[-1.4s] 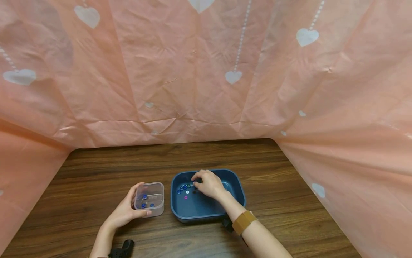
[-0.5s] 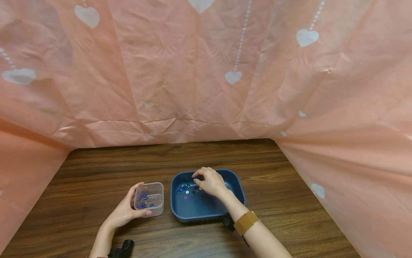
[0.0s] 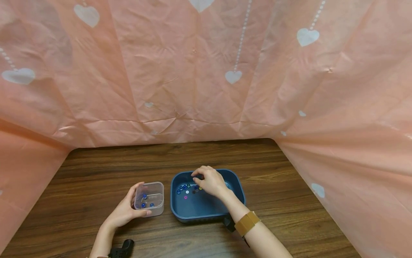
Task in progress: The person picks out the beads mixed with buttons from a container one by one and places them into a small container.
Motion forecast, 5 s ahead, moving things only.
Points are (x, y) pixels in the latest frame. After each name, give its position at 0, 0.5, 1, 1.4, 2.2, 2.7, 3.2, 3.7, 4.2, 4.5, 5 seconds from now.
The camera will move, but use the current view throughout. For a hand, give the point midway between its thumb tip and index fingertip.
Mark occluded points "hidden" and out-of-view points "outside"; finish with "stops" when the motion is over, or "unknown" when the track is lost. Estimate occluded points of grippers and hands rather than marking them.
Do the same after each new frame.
blue glass bead: (192, 177) (193, 177) (192, 175) (190, 174) (186, 173) (184, 173) (180, 172) (174, 175) (170, 178) (166, 180) (159, 182)
right hand: (196, 177) (197, 177) (195, 176) (194, 175) (189, 174) (187, 174) (182, 172) (176, 175) (172, 177) (167, 178) (160, 182)

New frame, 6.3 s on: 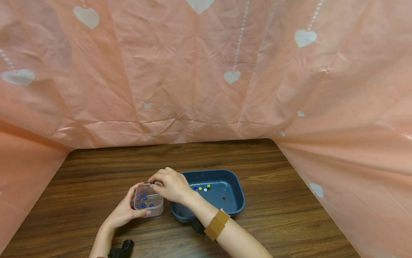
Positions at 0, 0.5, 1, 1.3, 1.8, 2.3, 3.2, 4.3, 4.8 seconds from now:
blue glass bead: (152, 183) (156, 210) stops
right hand: (154, 184) (154, 183) (159, 180) (160, 179) (164, 179) (167, 178) (172, 176) (178, 175) (181, 175)

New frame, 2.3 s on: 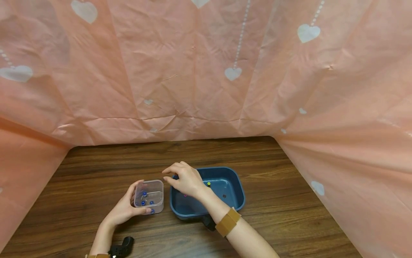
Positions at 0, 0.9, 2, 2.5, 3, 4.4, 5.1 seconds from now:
right hand: (167, 176) (172, 174) (178, 173) (181, 172) (186, 173) (190, 179) (190, 180)

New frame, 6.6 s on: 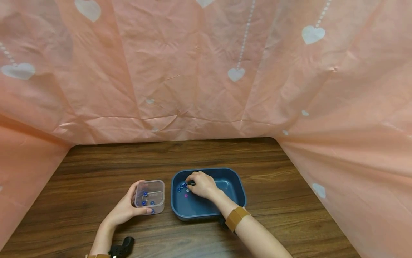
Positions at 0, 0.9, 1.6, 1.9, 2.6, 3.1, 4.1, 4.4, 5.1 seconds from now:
clear greenish glass bead: (189, 184) (189, 185) (191, 185) (191, 184) (191, 183) (189, 181) (187, 177) (184, 177) (178, 175)
right hand: (190, 185) (192, 187) (193, 186) (194, 185) (194, 183) (192, 181) (189, 179) (187, 178) (181, 176)

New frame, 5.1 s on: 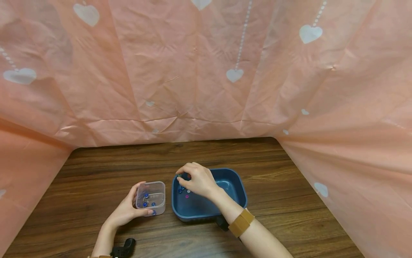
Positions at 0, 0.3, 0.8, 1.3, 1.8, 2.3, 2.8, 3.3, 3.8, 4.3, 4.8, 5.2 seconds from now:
clear greenish glass bead: (177, 176) (174, 176) (169, 178) (162, 181) (154, 184) (152, 214) stops
right hand: (181, 177) (179, 177) (172, 179) (165, 182) (159, 184) (157, 184) (159, 182) (160, 182) (162, 182) (167, 180) (170, 179) (175, 177)

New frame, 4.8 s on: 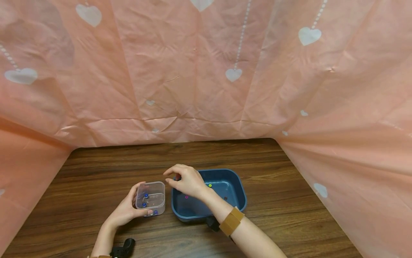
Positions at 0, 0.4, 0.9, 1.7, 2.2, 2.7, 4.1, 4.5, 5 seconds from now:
right hand: (169, 178) (174, 177) (181, 177) (185, 179) (186, 182) (187, 184) (189, 189) stops

